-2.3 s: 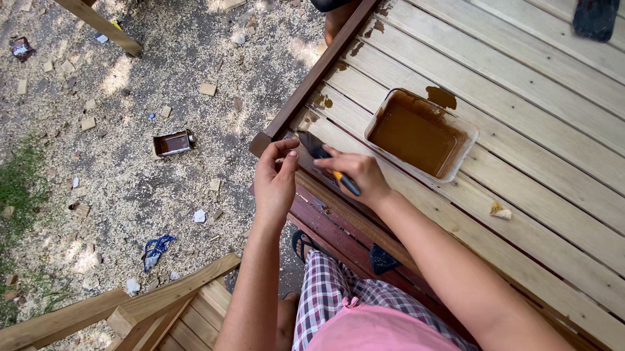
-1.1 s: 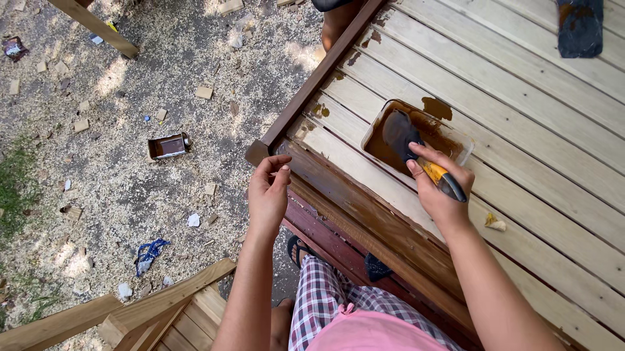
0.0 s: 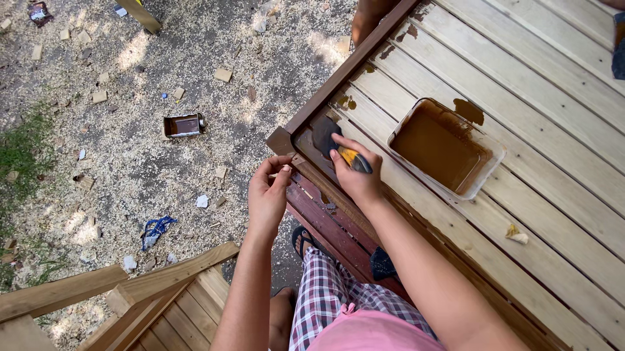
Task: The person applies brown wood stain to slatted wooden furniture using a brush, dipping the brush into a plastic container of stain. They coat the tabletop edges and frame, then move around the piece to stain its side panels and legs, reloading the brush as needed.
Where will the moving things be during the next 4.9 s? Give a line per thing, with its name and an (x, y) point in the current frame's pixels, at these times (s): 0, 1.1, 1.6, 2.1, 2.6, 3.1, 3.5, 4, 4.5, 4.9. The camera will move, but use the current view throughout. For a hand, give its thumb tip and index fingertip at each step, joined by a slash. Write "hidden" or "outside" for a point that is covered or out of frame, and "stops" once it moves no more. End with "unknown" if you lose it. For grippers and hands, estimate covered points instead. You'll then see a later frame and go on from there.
paintbrush with yellow and black handle: (341, 147) (548, 318) (344, 161) outside (441, 252) outside (466, 254) (483, 157) (454, 127) (392, 97)
rectangular plastic container of stain: (445, 148) (445, 148) (445, 148) (445, 148) (445, 148) (445, 148) (445, 148) (442, 148) (415, 127) (356, 93)
left hand: (288, 167)/(291, 160) (357, 150)/(365, 144) (355, 124)/(361, 117) (443, 206)/(453, 198) (454, 217)/(461, 213) (453, 210)/(459, 206) (422, 117)/(425, 110) (402, 121)/(395, 120) (370, 108)/(364, 109) (323, 82)/(319, 83)
right hand: (335, 152)/(338, 138) (540, 312)/(540, 300) (329, 152)/(334, 141) outside (423, 250)/(428, 235) outside (457, 253)/(461, 240) (466, 147)/(473, 136) (439, 123)/(444, 113) (379, 94)/(386, 83)

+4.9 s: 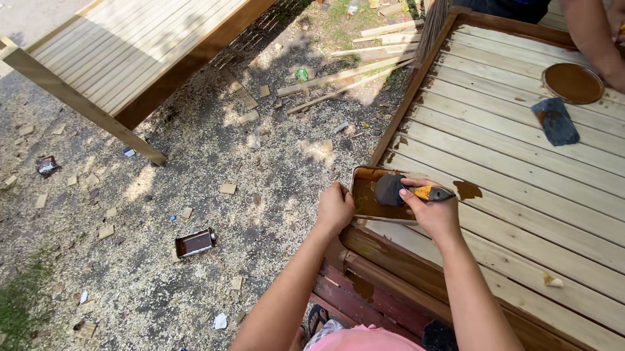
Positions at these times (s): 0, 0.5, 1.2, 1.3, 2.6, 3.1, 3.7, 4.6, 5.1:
paintbrush with yellow and black handle: (411, 191) (354, 152) (229, 93) (213, 88) (96, 36) (120, 53) (144, 79) (135, 83) (131, 80)
rectangular plastic container of stain: (388, 195) (327, 162) (202, 102) (184, 99) (74, 41) (106, 50) (127, 81) (128, 84) (124, 80)
left hand: (351, 189)/(347, 190) (290, 169)/(288, 172) (185, 115)/(185, 118) (169, 114)/(170, 118) (67, 66)/(69, 70) (97, 69)/(96, 72) (119, 93)/(117, 95) (125, 93)/(115, 95) (121, 84)/(112, 87)
right hand: (401, 191)/(402, 182) (346, 155)/(346, 146) (222, 91)/(224, 84) (206, 94)/(208, 87) (90, 38)/(92, 35) (115, 53)/(119, 51) (139, 80)/(141, 79) (132, 85)/(132, 83) (127, 80)/(127, 78)

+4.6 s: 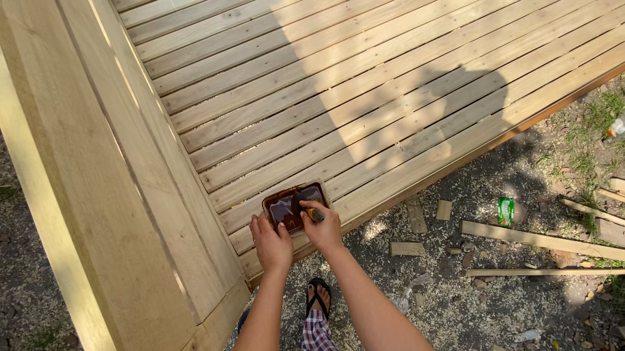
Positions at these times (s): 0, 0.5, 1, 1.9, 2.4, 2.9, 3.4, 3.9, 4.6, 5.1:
paintbrush with yellow and black handle: (307, 208) (307, 213) (348, 211) outside outside outside outside outside outside outside
rectangular plastic container of stain: (296, 208) (296, 208) (281, 220) stops
left hand: (281, 218)/(260, 206) (286, 214)/(264, 201) (332, 227)/(310, 197) (108, 289)/(131, 242) (148, 308)/(155, 266) (136, 302)/(141, 258) (146, 309)/(172, 273) (176, 305)/(203, 279) (165, 297)/(193, 270) (163, 310)/(190, 279)
right hand: (301, 211)/(299, 202) (301, 210)/(300, 200) (363, 200)/(356, 187) outside outside/(268, 340) (222, 347)/(236, 332) outside outside outside outside

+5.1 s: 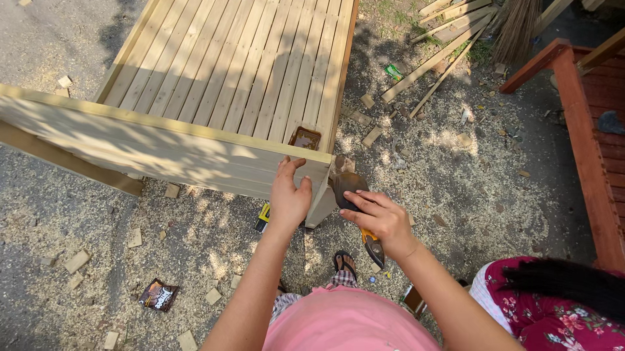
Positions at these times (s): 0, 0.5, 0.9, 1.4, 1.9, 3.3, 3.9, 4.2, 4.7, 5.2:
paintbrush with yellow and black handle: (359, 216) (375, 207) (393, 183) (387, 191) (360, 210) (372, 174) (359, 142) (321, 144) (309, 155) (335, 141)
left hand: (306, 178)/(302, 159) (299, 179)/(295, 161) (311, 177)/(308, 159) (308, 188)/(306, 170) (308, 198)/(308, 180) (311, 187)/(311, 167) (300, 148)/(291, 127) (288, 143)/(276, 126) (304, 150)/(290, 131) (293, 148)/(277, 129)
right hand: (358, 217)/(346, 211) (361, 203)/(358, 192) (378, 174)/(381, 168) (380, 188)/(389, 174) (371, 224)/(363, 198) (370, 189)/(369, 174) (363, 151)/(357, 129) (328, 147)/(322, 139) (307, 155)/(305, 150) (342, 143)/(335, 138)

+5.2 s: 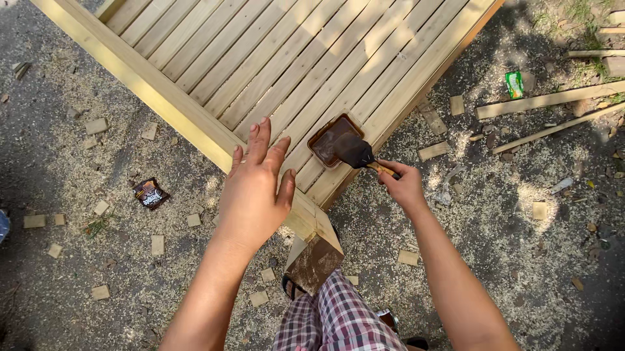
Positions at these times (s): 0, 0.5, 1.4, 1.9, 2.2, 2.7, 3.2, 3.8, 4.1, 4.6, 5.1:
paintbrush with yellow and black handle: (369, 161) (379, 254) (374, 229) (372, 190) (382, 192) (361, 203) (338, 209) (340, 215) (376, 249) (359, 249) (367, 255)
left hand: (290, 174)/(284, 138) (283, 225)/(277, 192) (278, 237)/(266, 206) (271, 242)/(260, 213) (270, 245)/(258, 216) (269, 247)/(258, 217) (272, 248)/(261, 216) (269, 248)/(258, 218) (257, 254)/(246, 227) (285, 245)/(276, 216) (271, 258)/(262, 228)
right hand: (375, 169)/(372, 157) (397, 276)/(398, 248) (410, 240)/(399, 216) (343, 192)/(353, 187) (357, 189)/(363, 187) (338, 207)/(346, 196) (318, 215)/(329, 204) (317, 215)/(326, 205) (358, 247)/(364, 235) (342, 247)/(349, 233) (353, 247)/(359, 238)

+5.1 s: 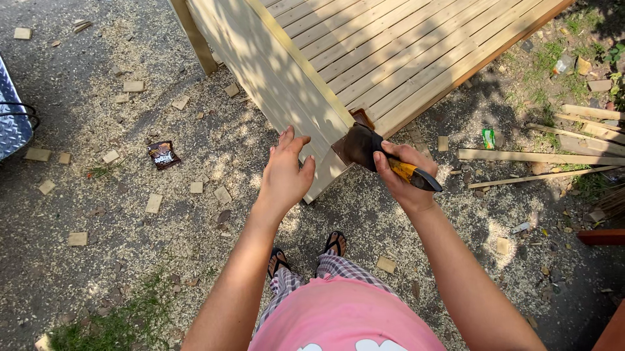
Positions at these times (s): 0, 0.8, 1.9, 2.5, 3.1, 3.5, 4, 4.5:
paintbrush with yellow and black handle: (388, 161) (382, 169) (388, 161) (382, 175) (364, 165) (381, 140) (363, 142) (362, 155)
left hand: (311, 158)/(307, 137) (325, 158)/(321, 137) (335, 154)/(331, 133) (328, 150)/(324, 129) (318, 151)/(313, 130) (317, 150)/(312, 130) (314, 152)/(310, 131) (327, 150)/(323, 129)
right hand: (378, 153)/(384, 147) (374, 159)/(381, 155) (375, 159)/(378, 153) (368, 178)/(368, 170) (354, 161)/(354, 152) (361, 145)/(364, 136) (355, 138)/(361, 133) (351, 148)/(356, 146)

